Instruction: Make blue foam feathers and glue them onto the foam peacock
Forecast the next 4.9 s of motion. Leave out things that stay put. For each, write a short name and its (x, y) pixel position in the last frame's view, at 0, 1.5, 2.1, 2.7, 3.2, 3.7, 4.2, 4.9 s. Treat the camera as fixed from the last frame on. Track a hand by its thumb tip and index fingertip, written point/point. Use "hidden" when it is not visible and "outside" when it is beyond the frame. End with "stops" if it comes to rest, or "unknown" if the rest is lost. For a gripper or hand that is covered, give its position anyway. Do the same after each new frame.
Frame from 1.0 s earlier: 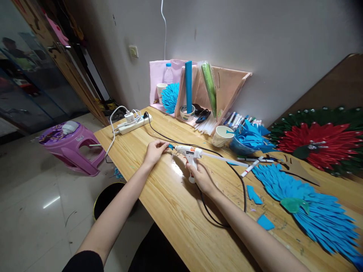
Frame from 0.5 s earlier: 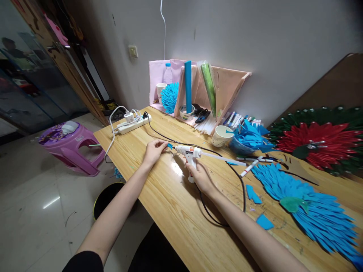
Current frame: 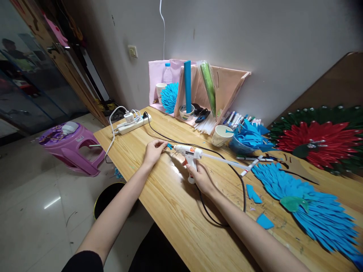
white hot glue gun: (190, 154) (189, 154) (193, 152) (186, 138) stops
small blue foam feather piece: (170, 146) (169, 146) (168, 145) (185, 154) (266, 182) (276, 196) (278, 197) (278, 198)
left hand: (169, 142)/(167, 144) (168, 142)/(166, 143) (167, 141)/(166, 142) (184, 149)/(182, 151) (267, 175)/(261, 180) (280, 189)/(270, 189) stops
right hand: (187, 164)/(184, 166) (187, 165)/(184, 168) (189, 160)/(185, 160) (190, 146)/(190, 145) (295, 204)/(289, 199) (283, 205)/(284, 200) (285, 206)/(283, 202) (289, 207)/(283, 205)

